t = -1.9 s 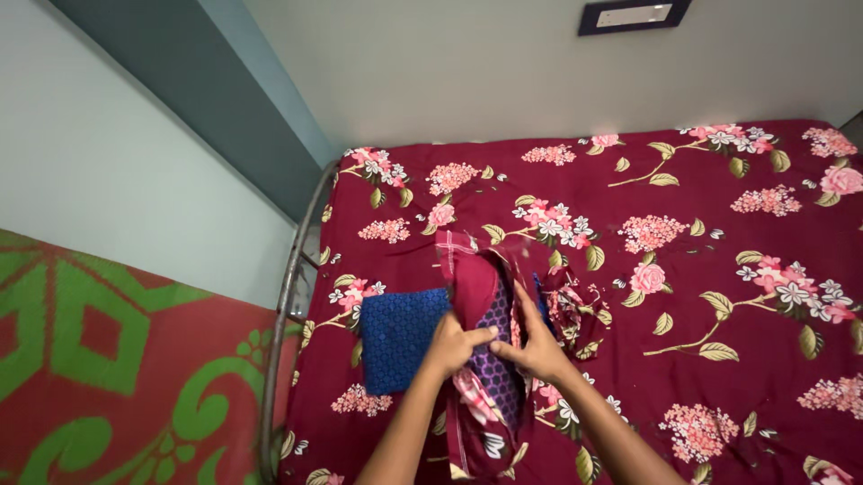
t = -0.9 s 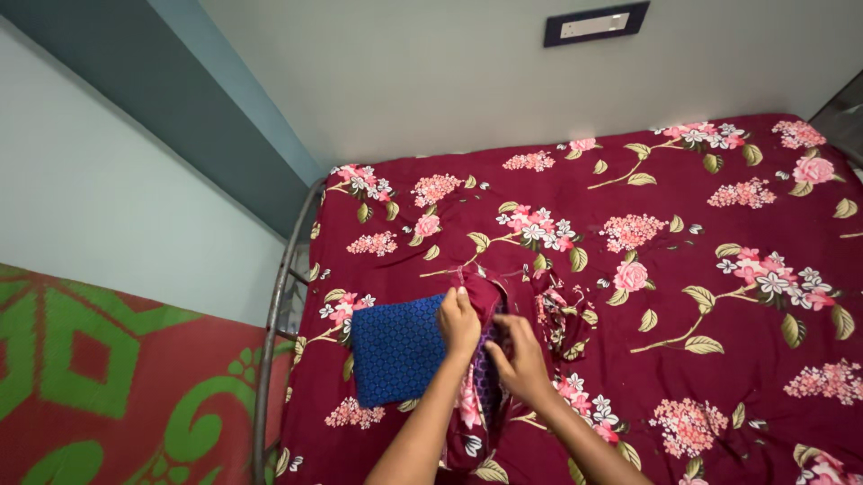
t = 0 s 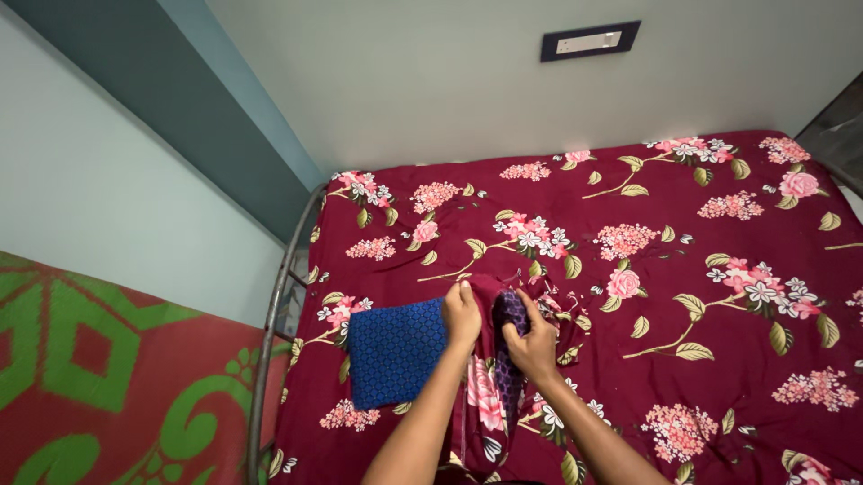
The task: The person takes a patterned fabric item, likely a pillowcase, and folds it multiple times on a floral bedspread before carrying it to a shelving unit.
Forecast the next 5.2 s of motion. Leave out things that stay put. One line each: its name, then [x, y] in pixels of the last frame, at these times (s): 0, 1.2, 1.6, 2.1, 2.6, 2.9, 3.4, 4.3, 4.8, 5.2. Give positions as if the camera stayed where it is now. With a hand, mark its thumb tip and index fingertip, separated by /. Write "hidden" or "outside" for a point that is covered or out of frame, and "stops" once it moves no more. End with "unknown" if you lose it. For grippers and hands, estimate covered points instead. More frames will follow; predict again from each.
maroon floral pillowcase: [483, 357] [492, 383] [490, 352] [519, 313] [526, 319] [522, 304] [512, 320] [529, 370] [551, 384] [606, 349]
purple patterned pillow: [510, 357] [515, 356] [522, 341] [554, 319] [553, 329] [542, 333] [530, 341] [515, 348] [483, 373] [443, 364]
left hand: [465, 281]/[468, 294] [503, 328]/[496, 310] [474, 321]/[481, 306] [509, 353]/[509, 351] [499, 381]/[495, 354] [540, 352]/[526, 310] [512, 352]/[527, 325] [496, 357]/[511, 334] [471, 402]/[486, 357] [512, 366]/[504, 352]
right hand: [512, 324]/[519, 290] [516, 314]/[525, 287] [540, 293]/[544, 277] [594, 268]/[595, 266] [602, 271]/[603, 268] [575, 283]/[575, 277] [550, 293]/[545, 277] [560, 302]/[550, 319] [533, 331]/[542, 355] [519, 317]/[526, 333]

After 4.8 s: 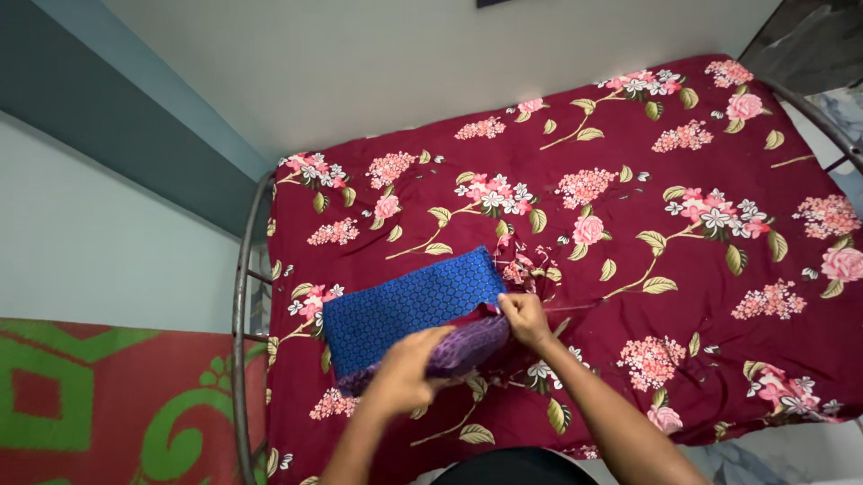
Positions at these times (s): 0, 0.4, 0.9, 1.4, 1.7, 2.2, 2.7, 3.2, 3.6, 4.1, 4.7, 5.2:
maroon floral pillowcase: [526, 344] [572, 304] [537, 294] [519, 314] [503, 321] [500, 323] [494, 275] [491, 336] [517, 319] [569, 337] [570, 341] [558, 349]
purple patterned pillow: [452, 350] [415, 344] [398, 337] [355, 364] [367, 376] [399, 383] [411, 388] [430, 395] [429, 326] [433, 355] [430, 374] [424, 356]
left hand: [444, 381]/[453, 334] [484, 334]/[474, 322] [483, 314]/[465, 313] [437, 356]/[424, 330] [445, 345]/[433, 327] [480, 350]/[464, 340] [436, 307]/[426, 306] [406, 308]/[390, 305] [475, 372]/[462, 328] [484, 346]/[489, 331] [490, 364]/[485, 338] [487, 364]/[481, 334]
right hand: [502, 295]/[514, 317] [484, 286]/[493, 300] [542, 267]/[548, 265] [563, 262]/[580, 276] [556, 264]/[578, 245] [494, 300]/[493, 299] [521, 305]/[545, 294] [519, 303]/[509, 303] [542, 292]/[538, 293] [499, 332]/[500, 320] [503, 316]/[515, 316] [493, 312]/[500, 326]

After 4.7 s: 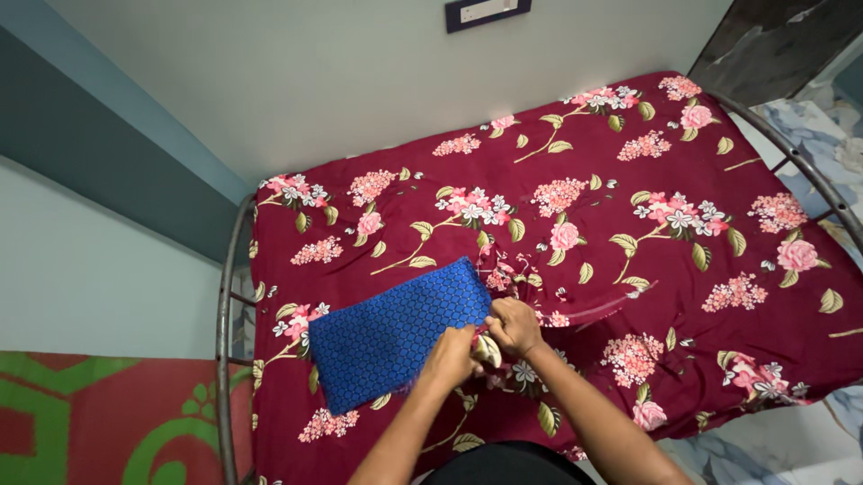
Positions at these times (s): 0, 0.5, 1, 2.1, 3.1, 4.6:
maroon floral pillowcase: [553, 339] [543, 349] [519, 339] [503, 351] [500, 351] [474, 321]
purple patterned pillow: [421, 381] [414, 364] [397, 368] [366, 376] [363, 381] hidden
left hand: [479, 367]/[472, 342] [476, 368]/[468, 339] [463, 341]/[459, 337] [445, 358]/[447, 352] [487, 369]/[473, 354] [462, 319]/[464, 298]
right hand: [488, 320]/[500, 319] [478, 317]/[486, 330] [518, 327]/[535, 323] [509, 325]/[523, 322] [514, 312]/[535, 304] [541, 289]/[544, 297]

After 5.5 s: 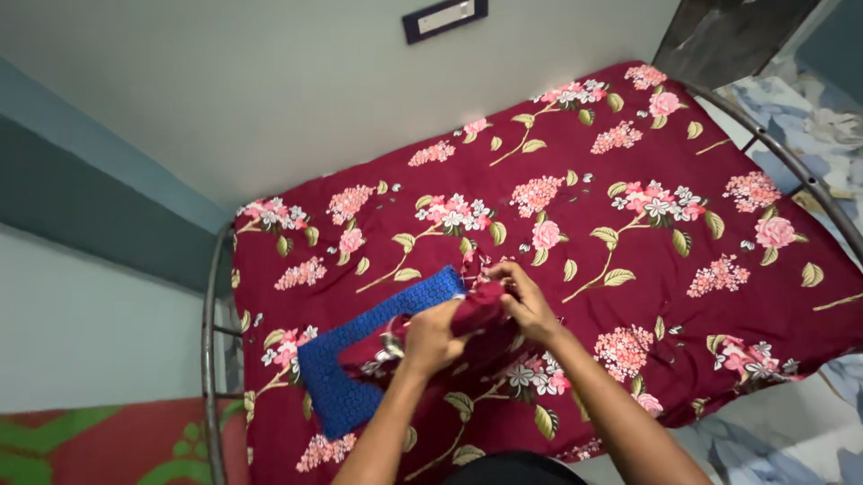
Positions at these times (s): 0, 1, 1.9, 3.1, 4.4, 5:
maroon floral pillowcase: [458, 330] [428, 332] [452, 352] [456, 384] [525, 356] [510, 360]
purple patterned pillow: hidden [573, 322] [509, 322] [540, 333] [436, 360] [396, 352]
left hand: [480, 331]/[471, 308] [266, 334]/[283, 338] [423, 366]/[415, 310] [479, 346]/[471, 328] [464, 351]/[444, 345] [391, 340]/[373, 335]
right hand: [506, 300]/[495, 278] [569, 291]/[572, 284] [491, 320]/[510, 303] [450, 350]/[463, 322] [496, 367]/[496, 329] [528, 366]/[527, 333]

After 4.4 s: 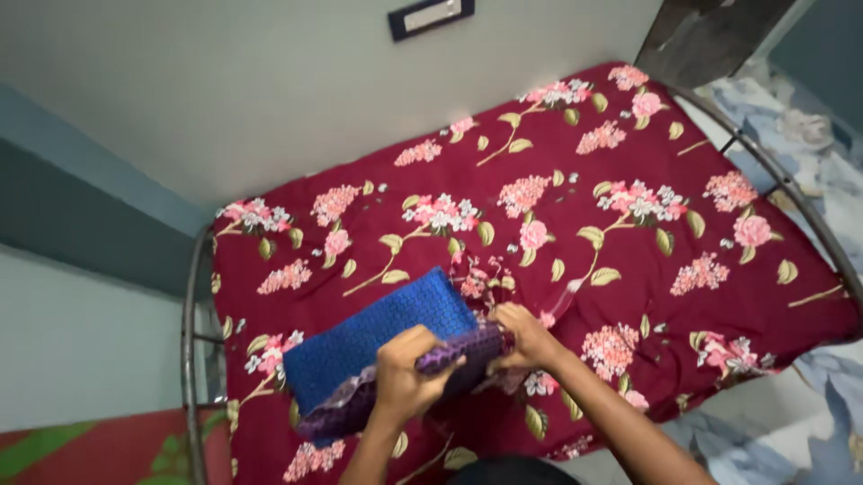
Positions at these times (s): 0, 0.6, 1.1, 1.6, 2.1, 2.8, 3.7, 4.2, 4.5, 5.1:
maroon floral pillowcase: [519, 361] [503, 363] [521, 360] [537, 350] [492, 340] [470, 346] [481, 322] [440, 319] [441, 325] [469, 330]
purple patterned pillow: [431, 370] [392, 366] [388, 370] [397, 362] [360, 357] [366, 358] [345, 407] [387, 422] [394, 437] [410, 430]
left hand: [460, 360]/[440, 355] [387, 354]/[368, 349] [357, 365]/[336, 360] [343, 371]/[319, 372] [293, 363]/[270, 363] [423, 349]/[418, 327] [418, 364]/[402, 358] [364, 365]/[365, 360] [364, 372]/[363, 364] [394, 391]/[396, 386]
right hand: [490, 372]/[489, 333] [520, 369]/[519, 336] [541, 344]/[545, 332] [565, 325]/[567, 309] [527, 292]/[533, 298] [476, 314]/[488, 319] [544, 270]/[560, 255] [523, 289]/[509, 285] [539, 263]/[526, 258] [547, 249]/[562, 243]

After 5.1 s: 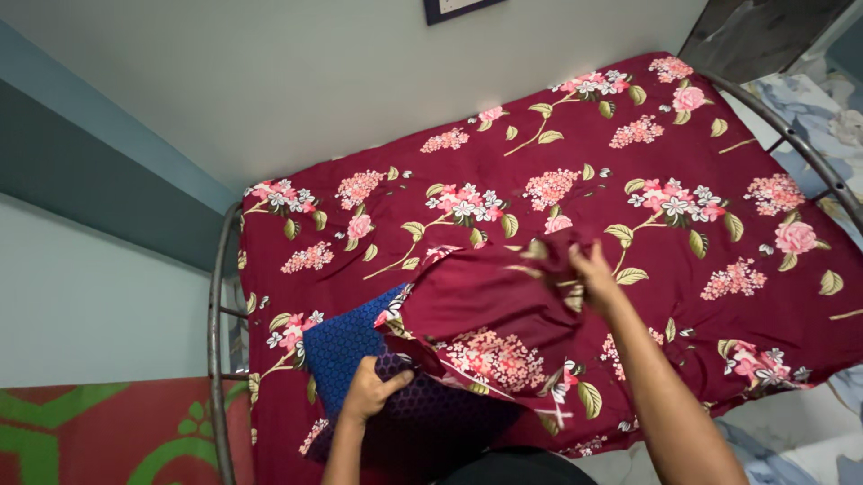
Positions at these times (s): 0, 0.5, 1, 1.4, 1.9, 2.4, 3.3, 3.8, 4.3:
maroon floral pillowcase: [488, 321] [500, 323] [510, 324] [515, 321] [521, 290] [524, 287] [591, 265] [568, 264] [540, 281]
purple patterned pillow: [425, 415] [427, 409] [410, 405] [405, 396] [414, 362] [420, 363] [418, 329] [407, 328] [390, 341]
left hand: [411, 376]/[413, 371] [433, 378]/[430, 367] [461, 386]/[451, 375] [465, 365]/[435, 365] [464, 342]/[438, 345] [469, 344]/[443, 347] [392, 333]/[385, 327] [320, 346]/[337, 333] [435, 358]/[408, 343]
right hand: [574, 244]/[589, 239] [586, 276]/[575, 277] [528, 277]/[530, 248] [511, 241]/[507, 255] [533, 200]/[522, 213] [523, 216]/[509, 231] [672, 222]/[648, 218] [631, 222]/[610, 220] [595, 239]/[572, 240]

